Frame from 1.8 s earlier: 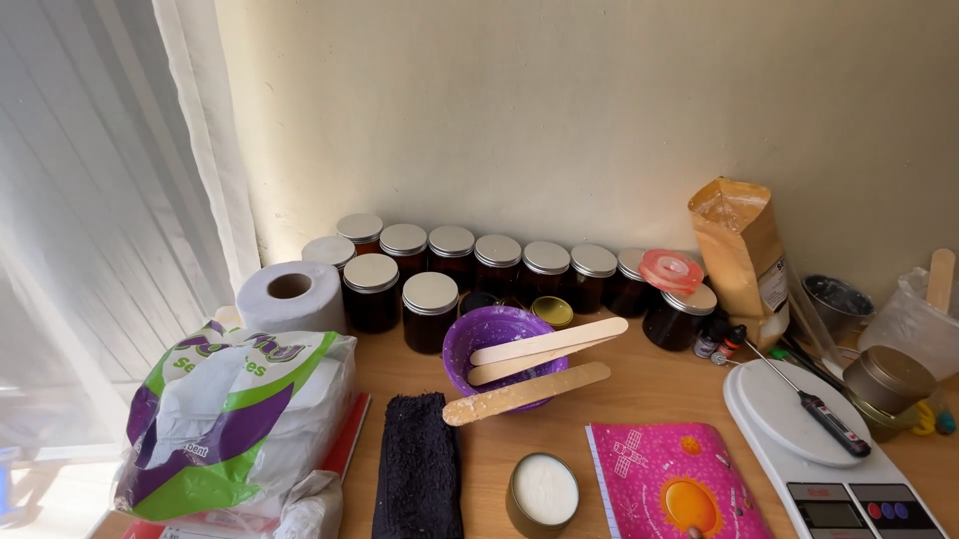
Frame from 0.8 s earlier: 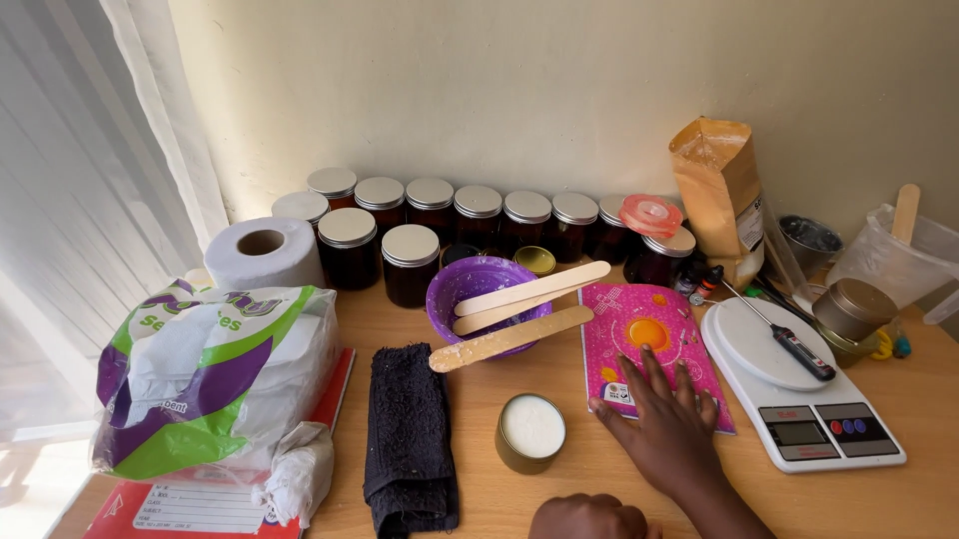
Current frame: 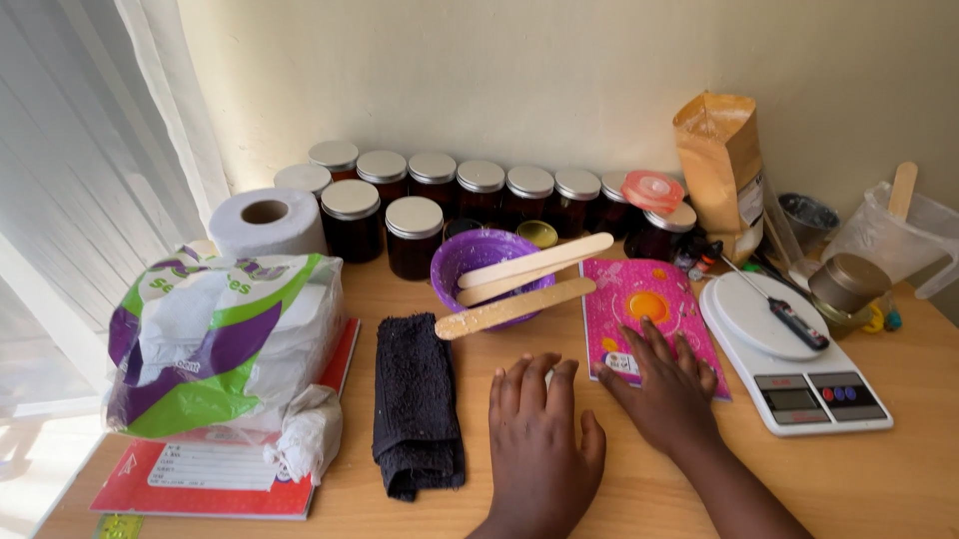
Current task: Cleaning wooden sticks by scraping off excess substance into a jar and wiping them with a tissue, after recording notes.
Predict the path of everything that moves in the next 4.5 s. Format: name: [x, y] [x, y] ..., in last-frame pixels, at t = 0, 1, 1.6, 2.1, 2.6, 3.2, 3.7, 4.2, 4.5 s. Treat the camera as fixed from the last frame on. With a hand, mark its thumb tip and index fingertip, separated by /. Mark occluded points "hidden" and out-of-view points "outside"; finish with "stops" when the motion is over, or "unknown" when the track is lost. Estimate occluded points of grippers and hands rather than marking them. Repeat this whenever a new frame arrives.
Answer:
small metal tin of white wax: [550, 383] [563, 392] [571, 403] [574, 419] [574, 419] [574, 419] [574, 419] [580, 408] [572, 399]
wax-coated wooden stick: [515, 307] [515, 307] [515, 307] [515, 307] [571, 301] [671, 374] [661, 402] [664, 357] [671, 349]
purple plastic bowl: [493, 277] [493, 277] [493, 277] [493, 277] [493, 277] [510, 278] [530, 285] stops
left hand: [587, 413]/[572, 361] [574, 409]/[535, 342] [580, 430]/[542, 359] [535, 383]/[498, 341] [537, 398]/[513, 352] [517, 313]/[524, 313] [580, 434]/[563, 365] [592, 421]/[574, 360] [575, 412]/[570, 371]
right hand: [595, 368]/[623, 324] [571, 369]/[562, 354] [613, 359]/[588, 373] [617, 342]/[608, 345] [633, 291]/[634, 294] [708, 338]/[706, 339] [696, 345]/[687, 351] [755, 308]/[751, 294] [762, 313]/[772, 284]

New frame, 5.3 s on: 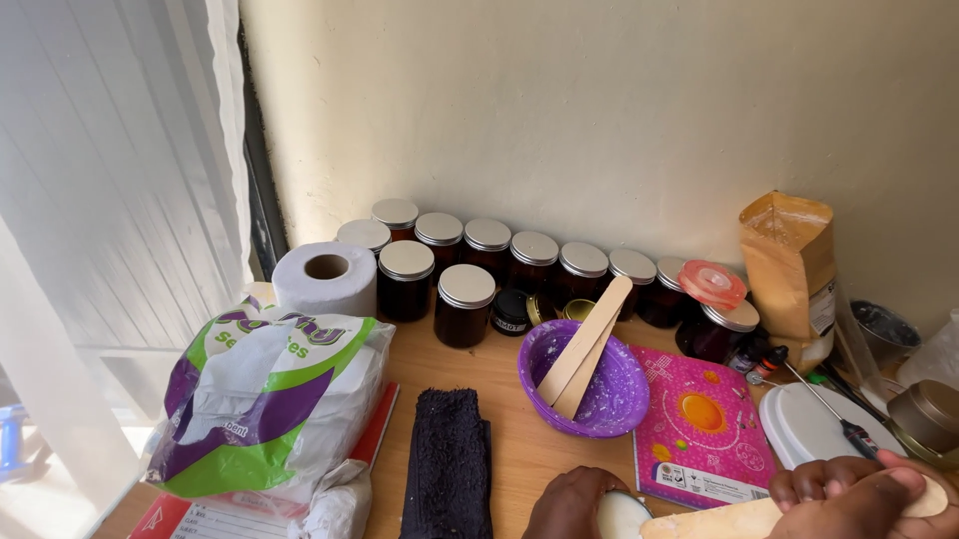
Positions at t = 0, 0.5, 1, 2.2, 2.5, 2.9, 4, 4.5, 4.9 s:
small metal tin of white wax: [620, 517] [620, 517] [619, 519] [615, 495] [610, 497] [607, 493] [624, 522] [612, 527] [612, 527]
wax-coated wooden stick: [764, 518] [764, 513] [742, 508] [753, 474] [751, 467] [750, 470] [732, 490] [711, 489] [711, 491]
left hand: outside/[625, 495] outside/[627, 496] outside/[628, 498] outside/[611, 443] outside/[597, 443] [666, 530]/[592, 438] [629, 538]/[609, 472] unknown
right hand: [893, 491]/[891, 463] [897, 488]/[893, 464] [829, 477]/[862, 464] [801, 452]/[785, 430] [799, 450]/[782, 435] [820, 453]/[810, 445] [813, 449]/[817, 446] [768, 441]/[773, 445] [769, 447]/[760, 436]

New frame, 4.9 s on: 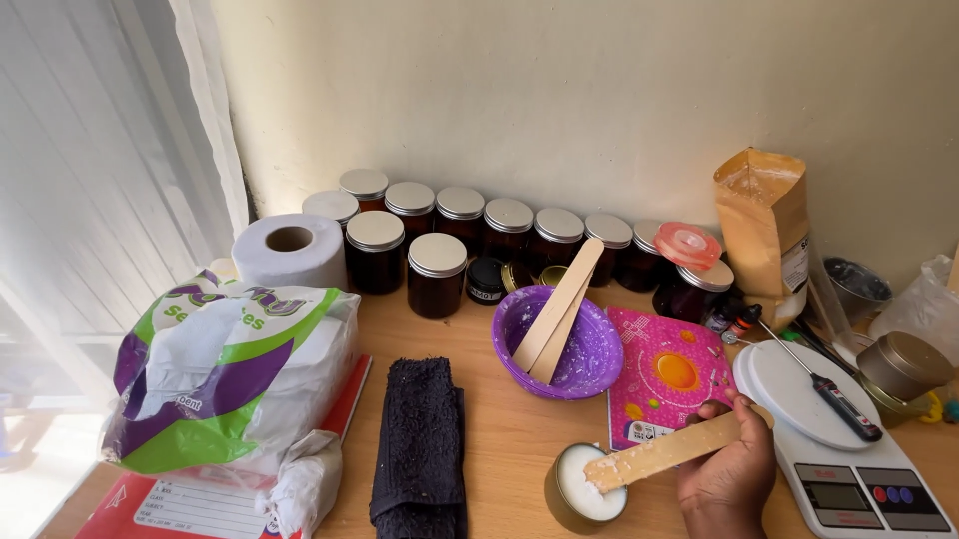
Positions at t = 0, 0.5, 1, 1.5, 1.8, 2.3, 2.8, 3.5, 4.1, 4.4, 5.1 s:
small metal tin of white wax: [586, 487] [603, 489] [604, 493] [605, 499] [603, 489] [598, 489] [589, 480] stops
wax-coated wooden stick: [679, 446] [674, 448] [668, 451] [667, 453] [664, 452] [666, 455] [678, 458] [734, 468] [739, 470] [717, 467] [698, 466]
right hand: [737, 401]/[729, 392] [730, 395]/[731, 395] [723, 398]/[722, 391] [715, 395]/[715, 396] [709, 392]/[707, 398] [712, 395]/[702, 394] [730, 408]/[729, 401] [863, 404]/[810, 441] [853, 428]/[855, 400] [797, 428]/[813, 401] [759, 436]/[785, 413]

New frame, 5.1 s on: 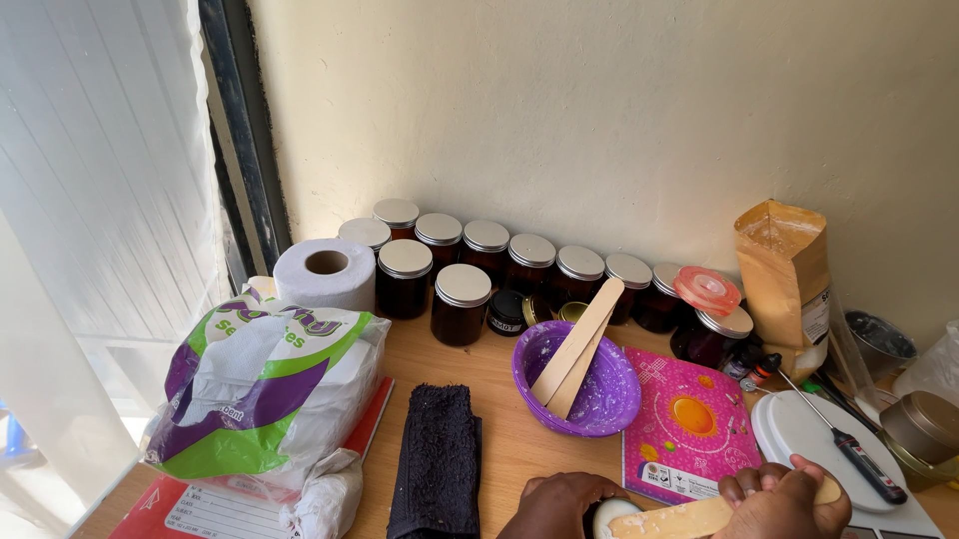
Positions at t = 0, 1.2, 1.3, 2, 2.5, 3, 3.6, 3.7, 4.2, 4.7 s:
wax-coated wooden stick: [715, 514] [709, 506] [705, 505] [708, 469] [676, 437] [650, 429] [640, 455] [640, 457] [647, 467] [660, 479]
crumpled white tissue: [325, 496] [325, 496] [325, 496] [502, 467] [561, 475] [528, 456] [528, 459] [527, 460] [553, 479] [572, 482]
left hand: outside/[627, 499] outside/[503, 497] [411, 533]/[410, 473] [502, 452]/[503, 439] [540, 473]/[557, 450] [519, 450]/[516, 434] [563, 477]/[541, 423] [561, 474]/[544, 431] [546, 506]/[567, 466] [563, 498]/[564, 469]
right hand: [778, 488]/[805, 465] [781, 492]/[782, 482] [776, 490]/[773, 478] [777, 470]/[766, 457] [759, 436]/[742, 440] [752, 430]/[719, 424] [734, 459]/[720, 442] [733, 456]/[721, 443] [737, 447]/[731, 442] [760, 462]/[760, 455]

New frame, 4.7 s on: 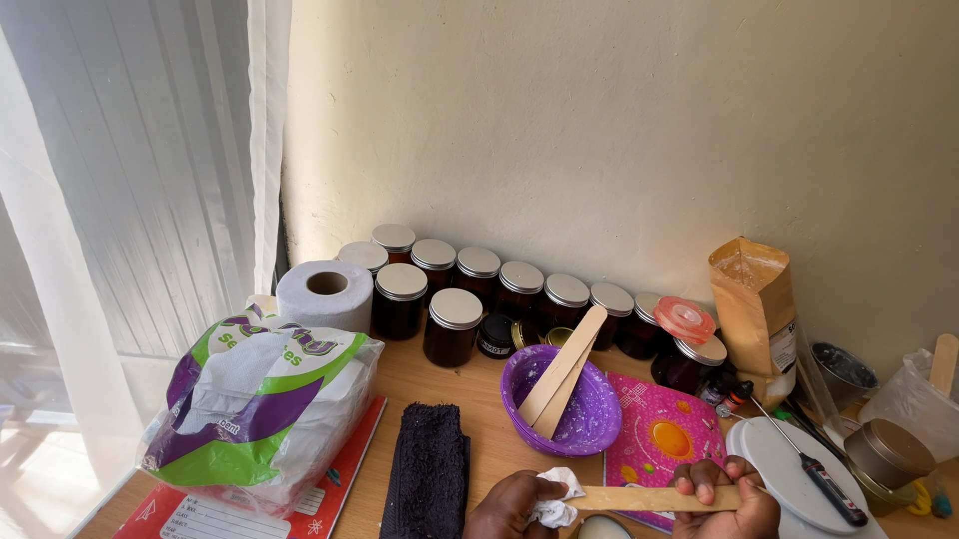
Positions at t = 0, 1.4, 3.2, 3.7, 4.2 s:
wax-coated wooden stick: [640, 499] [659, 501] [640, 506] [641, 505] [661, 495]
crumpled white tissue: [556, 497] [512, 493] [290, 514] stops
left hand: [548, 514]/[549, 485] [526, 493]/[520, 480] unknown
right hand: [733, 482]/[732, 475] [743, 494]/[739, 493] [723, 496]/[714, 495] [729, 497]/[714, 492] [754, 496]/[733, 474]

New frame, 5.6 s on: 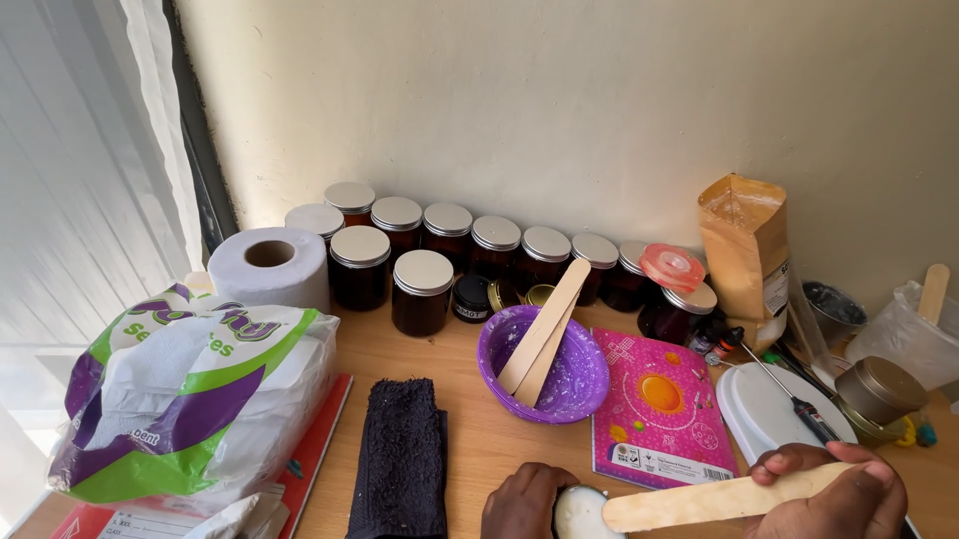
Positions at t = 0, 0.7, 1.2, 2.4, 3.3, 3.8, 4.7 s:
small metal tin of white wax: [583, 515] [584, 520] [586, 518] [588, 520] [620, 528] [613, 520] [578, 505]
wax-coated wooden stick: [730, 499] [717, 501] [716, 490] [740, 509] [776, 519] [771, 519] [731, 493]
left hand: [583, 527]/[577, 481] [581, 528]/[576, 486] [585, 529]/[574, 486] outside/[587, 478] outside/[621, 484] outside/[615, 477] outside/[562, 452]
right hand: [875, 468]/[837, 446] [837, 479]/[818, 456] [826, 476]/[819, 464] [853, 458]/[829, 449] [775, 456]/[782, 445] [773, 455]/[779, 445] [776, 454]/[776, 453]

